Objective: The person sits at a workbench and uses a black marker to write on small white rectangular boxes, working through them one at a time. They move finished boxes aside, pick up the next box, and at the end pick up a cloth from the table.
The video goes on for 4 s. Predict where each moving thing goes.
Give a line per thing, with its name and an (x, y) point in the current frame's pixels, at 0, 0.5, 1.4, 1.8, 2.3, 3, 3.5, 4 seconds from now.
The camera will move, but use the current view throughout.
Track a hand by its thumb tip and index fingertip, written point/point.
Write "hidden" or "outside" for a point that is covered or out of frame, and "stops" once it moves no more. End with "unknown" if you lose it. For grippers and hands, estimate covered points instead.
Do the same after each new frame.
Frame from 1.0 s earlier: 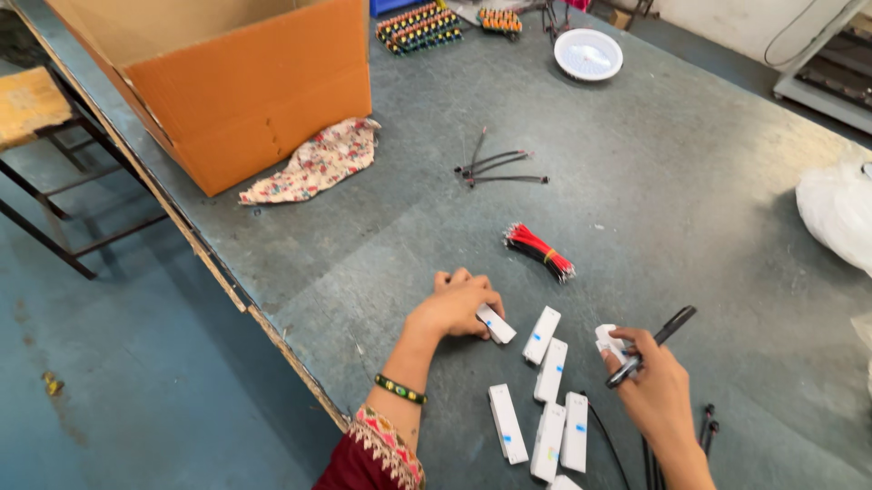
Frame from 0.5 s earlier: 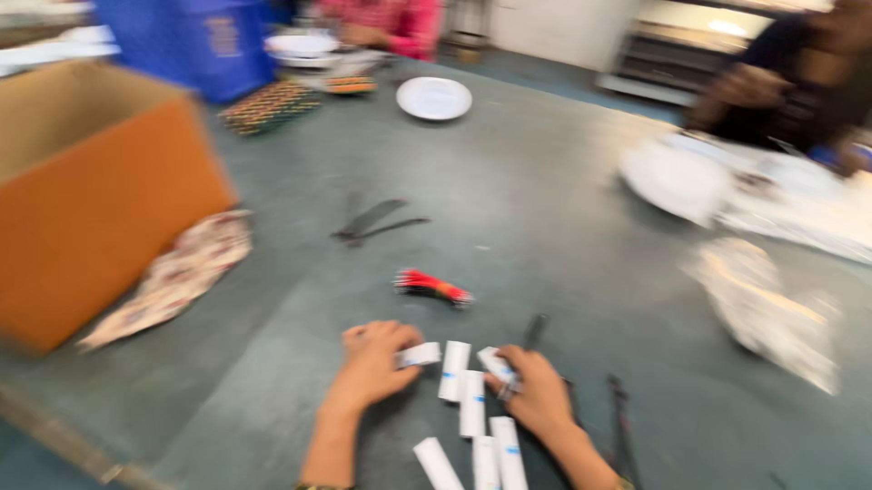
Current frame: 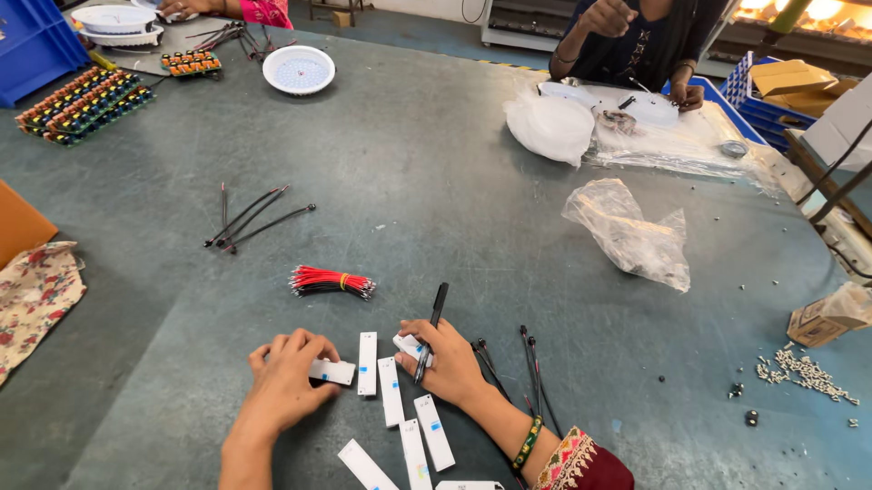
black marker: (431, 331) (438, 327) (455, 322) (444, 333) (448, 330) (446, 332) (445, 332) (436, 331)
small white rectangular box: (330, 370) (342, 374) (378, 387) (392, 412) (398, 412) (400, 412) (401, 413) (378, 411)
left hand: (332, 392)/(331, 360) (370, 389)/(354, 326) (412, 376)/(392, 308) (426, 406)/(422, 339) (435, 423)/(424, 343) (435, 411)/(424, 355) (439, 413)/(426, 340) (206, 311)/(164, 283)
right hand: (399, 358)/(406, 334) (411, 357)/(417, 321) (422, 343)/(434, 308) (414, 361)/(426, 327) (419, 355)/(430, 323) (419, 354)/(428, 331) (419, 352)/(429, 330) (409, 353)/(415, 331)

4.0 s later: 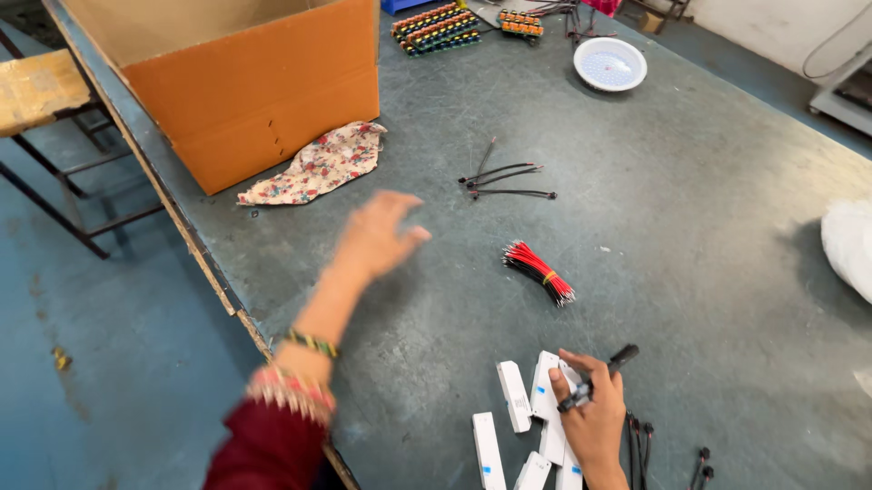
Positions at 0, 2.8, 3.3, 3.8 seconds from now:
black marker: (598, 377) (660, 457) stops
floral cloth: (322, 165) (483, 353) (543, 340) (503, 299)
small white rectangular box: (570, 380) hidden (579, 408) (579, 408)
left hand: (431, 228)/(418, 190) (506, 381)/(514, 366) (533, 373)/(534, 355) (486, 268)/(497, 271)

